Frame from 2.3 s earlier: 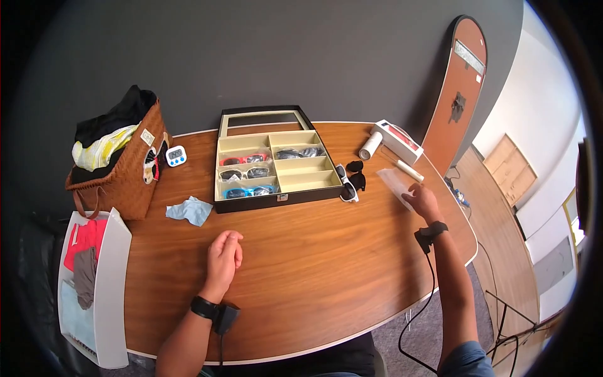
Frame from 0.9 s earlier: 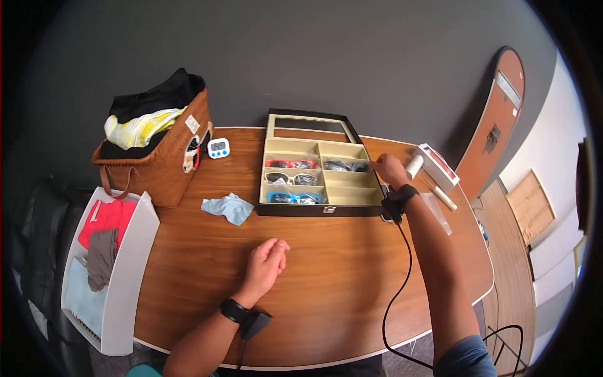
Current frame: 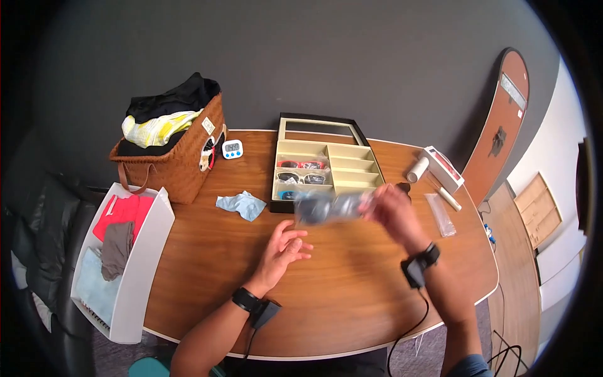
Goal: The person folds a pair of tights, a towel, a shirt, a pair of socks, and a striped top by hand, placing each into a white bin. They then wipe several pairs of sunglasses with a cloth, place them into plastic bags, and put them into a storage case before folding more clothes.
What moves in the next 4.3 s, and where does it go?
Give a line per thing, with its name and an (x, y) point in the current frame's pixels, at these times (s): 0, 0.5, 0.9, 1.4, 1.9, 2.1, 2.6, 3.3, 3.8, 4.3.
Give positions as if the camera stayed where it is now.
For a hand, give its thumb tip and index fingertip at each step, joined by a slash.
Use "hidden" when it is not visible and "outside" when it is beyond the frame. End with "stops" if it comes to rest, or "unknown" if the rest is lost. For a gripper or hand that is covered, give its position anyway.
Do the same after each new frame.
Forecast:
dark sunglasses: (330, 206) (318, 246) (320, 247) (329, 251) (422, 192) (422, 202) (414, 202) stops
clear plastic bag: (334, 206) (327, 245) (328, 245) (336, 248) (332, 239) (337, 252) (345, 271) (336, 274) (330, 256) (331, 256)
left hand: (293, 232)/(298, 228) (296, 236)/(296, 230) (298, 238)/(298, 233) (297, 238)/(303, 243) (289, 231)/(297, 240) (295, 239)/(308, 240) (309, 255)/(322, 259) (309, 249)/(308, 253) (293, 235)/(296, 241) (294, 236)/(297, 242)
right hand: (381, 190)/(379, 193) (352, 254)/(348, 253) (356, 250)/(349, 240) (359, 251)/(357, 250) (436, 210)/(435, 211) (434, 215)/(433, 214) (366, 260)/(357, 249) (348, 279)/(348, 274) (354, 264)/(347, 257) (355, 268)/(347, 258)

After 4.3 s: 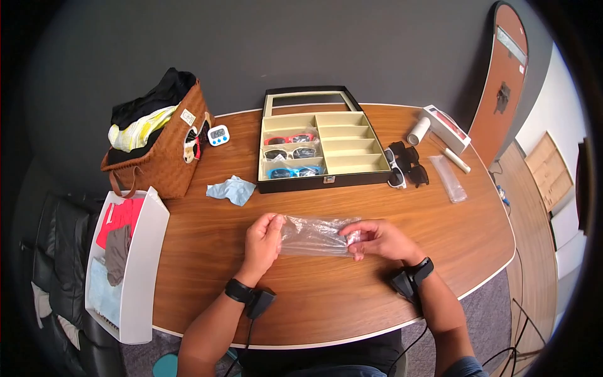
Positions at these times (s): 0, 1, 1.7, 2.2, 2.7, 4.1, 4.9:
blue sunglasses: (294, 172) (294, 172) (283, 173) (314, 229) (315, 226) (406, 163) (406, 163)
clear plastic bag: (318, 237) (447, 174) stops
clear plastic bag: (296, 172) (296, 172) (283, 172) (304, 226) (313, 224) (317, 237) (327, 236)
left hand: (280, 217)/(286, 224) (283, 219)/(291, 227) (284, 219)/(293, 228) (280, 219)/(287, 214) (283, 217)/(289, 217) (278, 216)/(292, 221) (295, 226)/(298, 230)
right hand: (351, 247)/(341, 236) (456, 185)/(460, 182) (293, 171)/(297, 166) (314, 217)/(316, 216) (359, 217)/(355, 215) (415, 180)/(417, 172) (360, 226)/(357, 217)

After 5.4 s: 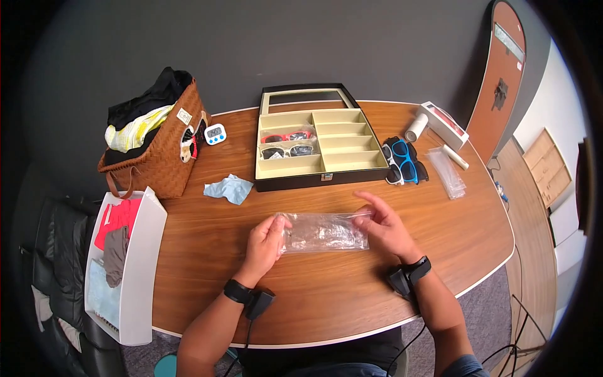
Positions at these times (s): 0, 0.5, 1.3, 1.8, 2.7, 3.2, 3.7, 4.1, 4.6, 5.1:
white sunglasses: (287, 152) (287, 152) (287, 152) (287, 152) (301, 221) (302, 221) (296, 219) (304, 225) (310, 230) (352, 206)
clear plastic bag: (324, 233) (317, 225) (448, 173) stops
clear plastic bag with label: (290, 151) (290, 151) (290, 151) (290, 151) (307, 219) (312, 218) (306, 217) (313, 222) (317, 227) (297, 204)
left hand: (280, 216)/(290, 229) (273, 214)/(284, 224) (277, 216)/(289, 228) (279, 216)/(290, 229) (285, 217)/(286, 210) (276, 212)/(284, 213) (272, 211)/(280, 211) (278, 214)/(286, 215) (287, 220)/(297, 215) (251, 207)/(258, 215)
right hand: (359, 218)/(356, 195) (353, 232)/(346, 229) (463, 182)/(463, 180) (316, 156)/(318, 154) (307, 211)/(305, 210) (349, 219)/(350, 218) (347, 224)/(346, 222) (351, 221)/(340, 219) (346, 231)/(340, 225) (385, 198)/(382, 197)

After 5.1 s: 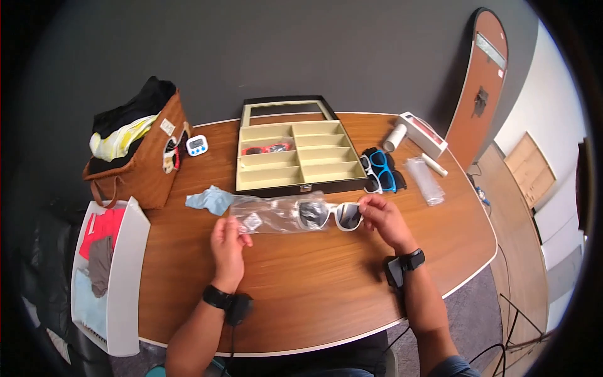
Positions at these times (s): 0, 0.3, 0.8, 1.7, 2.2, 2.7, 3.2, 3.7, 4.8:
white sunglasses: (331, 215) (389, 164) (373, 171) stops
red sunglasses: (267, 149) (267, 149) (267, 149) (267, 149) (267, 149) (267, 149) (267, 149) (267, 149) (279, 226)
clear plastic bag with label: (277, 214) (290, 229) (315, 263) (302, 258) (297, 244) (381, 162) (427, 180) stops
clear plastic bag: (269, 148) (269, 148) (269, 148) (269, 148) (269, 148) (269, 148) (269, 148) (269, 148) (288, 223)
left hand: (233, 218)/(240, 226) (249, 222)/(257, 228) (276, 245)/(282, 249) (263, 230)/(267, 234) (257, 225)/(261, 232) (256, 224)/(265, 231) (258, 226)/(267, 234) (261, 227)/(270, 236) (259, 225)/(261, 223)
right hand: (363, 206)/(360, 206) (406, 181)/(404, 179) (338, 238)/(330, 217) (326, 267)/(324, 258) (329, 250)/(323, 222) (411, 178)/(408, 172) (445, 188)/(445, 191) (311, 150)/(317, 152) (323, 217)/(321, 223)

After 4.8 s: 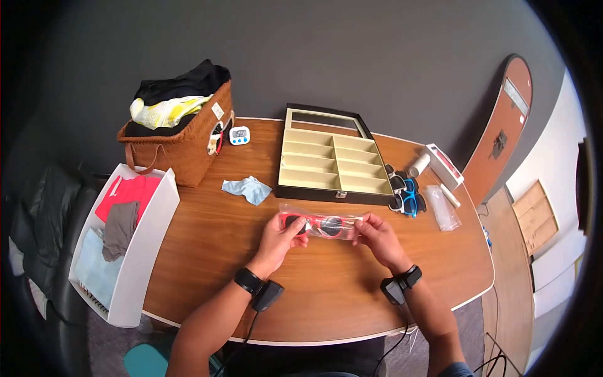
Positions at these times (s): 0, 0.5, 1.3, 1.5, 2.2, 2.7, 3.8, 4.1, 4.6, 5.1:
red sunglasses: (314, 224) (318, 234) (326, 238) (347, 225) (398, 192) stops
clear plastic bag: (320, 223) (322, 232) (324, 236) (303, 218) (328, 251) (332, 256) (338, 228) (448, 185) (439, 211) (439, 211)
left hand: (302, 218)/(302, 217) (298, 215)/(307, 224) (302, 220)/(311, 226) (281, 209)/(287, 218) (306, 228)/(317, 230) (310, 233)/(314, 238) (294, 218)/(299, 225) (297, 218)/(302, 226) stops
right hand: (359, 221)/(356, 226) (360, 236)/(351, 231) (363, 235)/(358, 238) (382, 225)/(378, 229) (412, 207)/(413, 203) (353, 263)/(350, 257) (381, 237)/(378, 228) (454, 207)/(456, 202) (450, 216)/(450, 224) (350, 247)/(361, 249)

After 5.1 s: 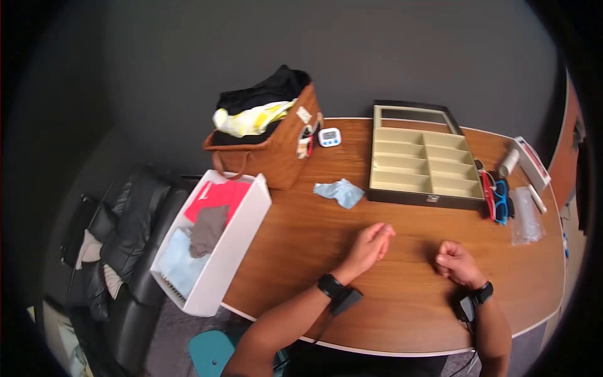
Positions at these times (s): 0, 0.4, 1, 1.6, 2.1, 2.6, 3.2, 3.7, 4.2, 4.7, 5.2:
gray tights: (207, 230) (207, 230) (207, 230) (207, 230) (207, 230) (208, 233) (360, 234) (395, 197) (377, 221) stops
light blue cleaning cloth: (341, 192) (341, 192) (341, 192) (341, 192) (341, 192) (341, 192) (341, 192) (341, 192) (341, 192) (315, 184) hidden
left hand: (387, 226)/(392, 237) (387, 226)/(392, 237) (386, 227)/(390, 238) (386, 227)/(390, 238) (347, 225)/(350, 219) (207, 217)/(202, 219) (360, 145)/(335, 176) (408, 63)/(403, 68) (340, 234)/(337, 220) (334, 212)/(323, 201) (353, 145)/(350, 138)

